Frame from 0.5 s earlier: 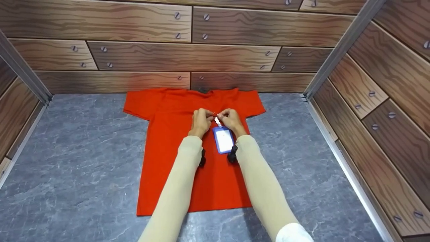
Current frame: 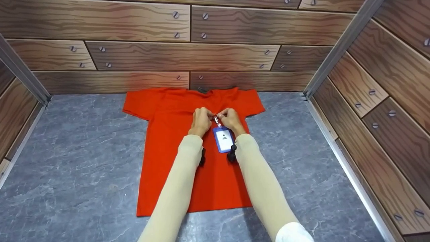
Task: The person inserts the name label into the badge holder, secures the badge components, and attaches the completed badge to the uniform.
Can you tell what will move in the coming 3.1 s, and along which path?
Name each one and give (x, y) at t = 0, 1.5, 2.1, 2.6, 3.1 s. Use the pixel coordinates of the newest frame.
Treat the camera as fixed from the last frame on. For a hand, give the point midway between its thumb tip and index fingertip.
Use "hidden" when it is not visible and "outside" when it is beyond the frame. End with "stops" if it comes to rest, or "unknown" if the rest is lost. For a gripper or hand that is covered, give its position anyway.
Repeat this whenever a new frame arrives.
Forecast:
left hand: (218, 121) (209, 118) (208, 118) unknown

